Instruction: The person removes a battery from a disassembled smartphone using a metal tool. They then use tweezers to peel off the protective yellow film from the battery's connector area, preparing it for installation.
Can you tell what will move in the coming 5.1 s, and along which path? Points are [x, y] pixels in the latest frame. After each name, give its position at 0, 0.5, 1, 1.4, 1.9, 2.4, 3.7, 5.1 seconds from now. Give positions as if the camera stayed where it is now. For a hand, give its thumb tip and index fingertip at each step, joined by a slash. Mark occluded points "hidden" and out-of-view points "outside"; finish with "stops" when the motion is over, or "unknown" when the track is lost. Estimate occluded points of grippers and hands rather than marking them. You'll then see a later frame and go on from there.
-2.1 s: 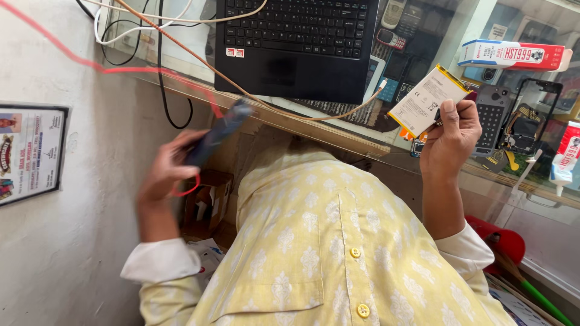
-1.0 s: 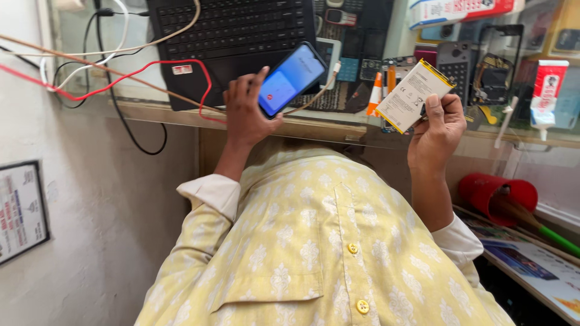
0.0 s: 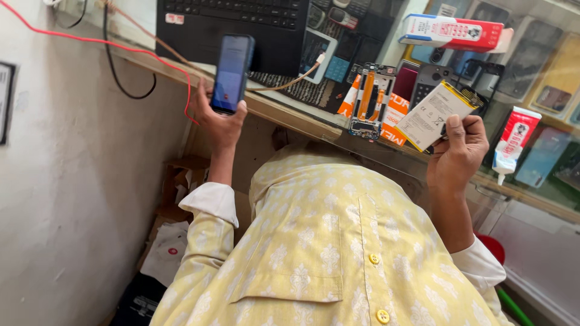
blue-cased smartphone with red charging cable: [232, 72] [213, 53] [230, 42] [230, 49] stops
white phone battery with yellow edges: [437, 116] [417, 110] [421, 116] [395, 113] [384, 124] [381, 152] [388, 189] [383, 178]
left hand: [249, 87]/[197, 57] [239, 63]/[173, 38] [260, 49]/[201, 38] [345, 95]/[357, 90] [370, 126]/[373, 120] [378, 144]/[385, 132] [379, 184]/[391, 168] [361, 156]/[379, 150]
right hand: [458, 106]/[458, 114] [439, 100]/[440, 109] [443, 107]/[444, 114] [418, 105]/[414, 108] [406, 124]/[403, 121] [405, 155]/[406, 149] [422, 181]/[441, 178] [429, 171]/[429, 167]

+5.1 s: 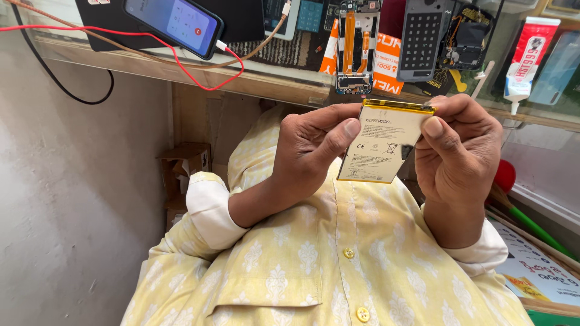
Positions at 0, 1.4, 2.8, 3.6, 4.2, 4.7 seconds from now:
white phone battery with yellow edges: [382, 141] [319, 117] [370, 140] [357, 127] [370, 138] [363, 156]
left hand: [353, 124]/[372, 108] [322, 104]/[318, 89] [391, 102]/[374, 149] [375, 77]/[368, 134] [390, 96]/[383, 143] [382, 116]/[373, 159]
right hand: [435, 121]/[434, 116] [417, 97]/[419, 97] [432, 123]/[436, 120] [412, 108]/[406, 102] [416, 123]/[411, 119] [404, 141]/[398, 134]

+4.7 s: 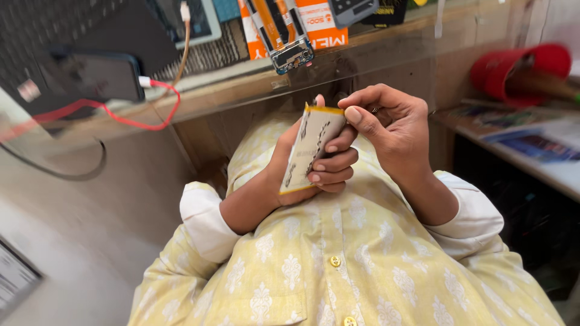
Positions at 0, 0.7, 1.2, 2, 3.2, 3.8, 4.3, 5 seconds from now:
white phone battery with yellow edges: [313, 149] [332, 257] [350, 289] [350, 222] [358, 183] [341, 163] [330, 166] [319, 128]
stack of dark phone parts: hidden [327, 274] [327, 274] [327, 274] [305, 222] [308, 217] [347, 180] hidden
left hand: [313, 95]/[322, 150] [355, 260]/[330, 248] [371, 287]/[343, 280] [385, 210]/[355, 219] [386, 163]/[360, 181] [363, 142]/[339, 163] [351, 154]/[333, 165] [339, 115]/[319, 132]
right hand: [354, 111]/[347, 104] [350, 202]/[347, 198] [312, 259]/[310, 265] [304, 230]/[308, 240] [342, 206]/[336, 235] [345, 218]/[344, 214] [366, 165]/[396, 154] [369, 10]/[374, 2]

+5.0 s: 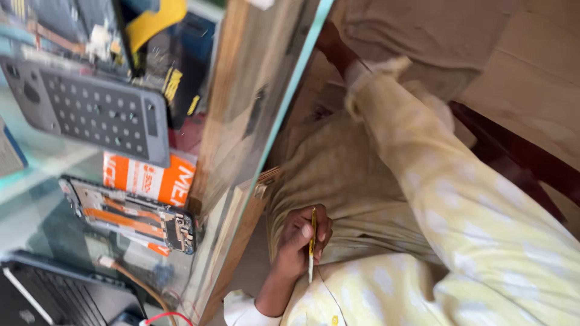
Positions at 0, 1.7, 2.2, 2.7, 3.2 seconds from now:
white phone battery with yellow edges: [313, 245] [356, 281] [340, 284] [354, 243] [362, 205]
left hand: [315, 212]/[334, 227] [393, 218]/[388, 241] [324, 236]/[345, 263] [351, 211]/[361, 224] [364, 198]/[368, 185]
right hand: [265, 5]/outside [291, 42]/outside [511, 194]/[532, 185] [435, 182]/[444, 167] [446, 192]/[459, 169]

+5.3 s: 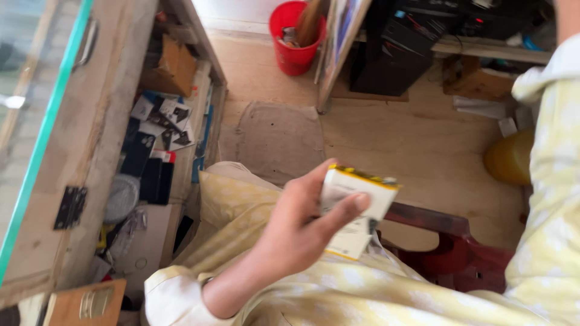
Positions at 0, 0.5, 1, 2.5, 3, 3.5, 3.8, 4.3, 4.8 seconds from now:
white phone battery with yellow edges: [356, 210] [137, 250] outside outside outside outside outside outside outside
left hand: [361, 199]/[360, 187] [131, 245]/[132, 237] outside outside outside outside outside outside outside

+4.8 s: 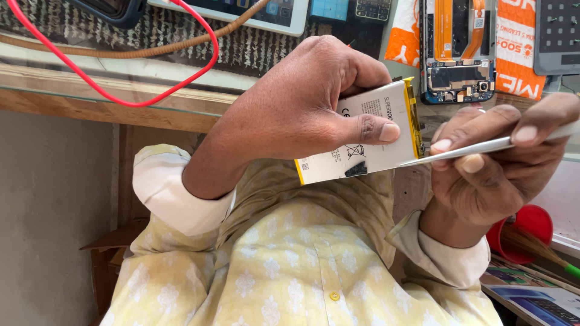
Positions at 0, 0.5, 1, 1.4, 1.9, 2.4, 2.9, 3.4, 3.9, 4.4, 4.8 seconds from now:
white phone battery with yellow edges: [361, 132] [357, 136] [359, 136] [360, 140] [358, 142] [357, 142] [358, 141] [360, 137] [362, 130] [362, 132] [366, 121]
metal tweezers: [491, 146] [490, 159] [489, 133] [487, 124] [476, 117] [483, 112] [483, 115] [467, 150] [471, 142] [480, 121] [498, 172]
left hand: [396, 137]/[371, 115] [390, 141]/[364, 121] [394, 142]/[350, 121] [389, 150]/[365, 126] [388, 150]/[362, 124] [385, 150]/[367, 128] [387, 149]/[373, 123] [384, 144]/[358, 121] [385, 135]/[354, 112] [383, 141]/[349, 118] [382, 123]/[364, 111]
right hand: [473, 148]/[527, 125] [465, 154]/[513, 131] [471, 131]/[517, 116] [467, 116]/[502, 111] [468, 110]/[508, 111] [468, 104]/[508, 110] [468, 109]/[506, 108] [448, 124]/[471, 136] [463, 129]/[465, 129] [483, 122]/[501, 122] [521, 161]/[518, 150]

